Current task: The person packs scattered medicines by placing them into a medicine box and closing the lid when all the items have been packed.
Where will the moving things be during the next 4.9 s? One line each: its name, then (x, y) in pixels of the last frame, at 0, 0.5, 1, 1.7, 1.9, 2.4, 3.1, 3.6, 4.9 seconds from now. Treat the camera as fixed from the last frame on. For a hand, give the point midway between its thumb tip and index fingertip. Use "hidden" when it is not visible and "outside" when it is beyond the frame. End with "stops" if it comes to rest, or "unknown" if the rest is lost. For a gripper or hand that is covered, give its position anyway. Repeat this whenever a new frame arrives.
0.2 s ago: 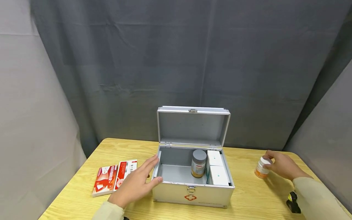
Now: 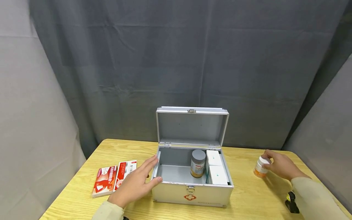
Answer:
small white pill bottle with orange label: (262, 167) (262, 168) (262, 168) (264, 172) (263, 171) (255, 169) (252, 165) (244, 160) hidden
right hand: (265, 161) (265, 159) (265, 160) (265, 163) (262, 162) (256, 161) (254, 158) (245, 155) unknown

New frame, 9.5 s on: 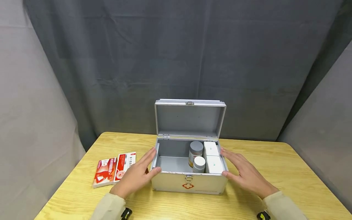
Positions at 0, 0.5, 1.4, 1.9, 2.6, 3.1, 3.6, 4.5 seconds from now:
white and red medicine carton with barcode: (125, 164) (125, 164) (125, 164) (125, 164) (125, 164) (132, 160) (135, 162) (124, 168)
left hand: (165, 157) (163, 157) (156, 157) (131, 153) (139, 167) (139, 168) (140, 167) (130, 166)

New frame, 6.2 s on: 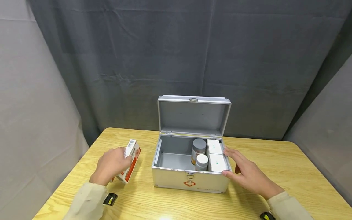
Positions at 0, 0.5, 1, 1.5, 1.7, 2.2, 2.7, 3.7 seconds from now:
white and red medicine carton with barcode: (130, 161) (139, 156) (153, 146) (171, 144) (172, 145) (173, 148) (173, 151) hidden
left hand: (135, 155) (141, 152) (155, 143) (169, 144) (171, 144) (174, 147) (178, 150) unknown

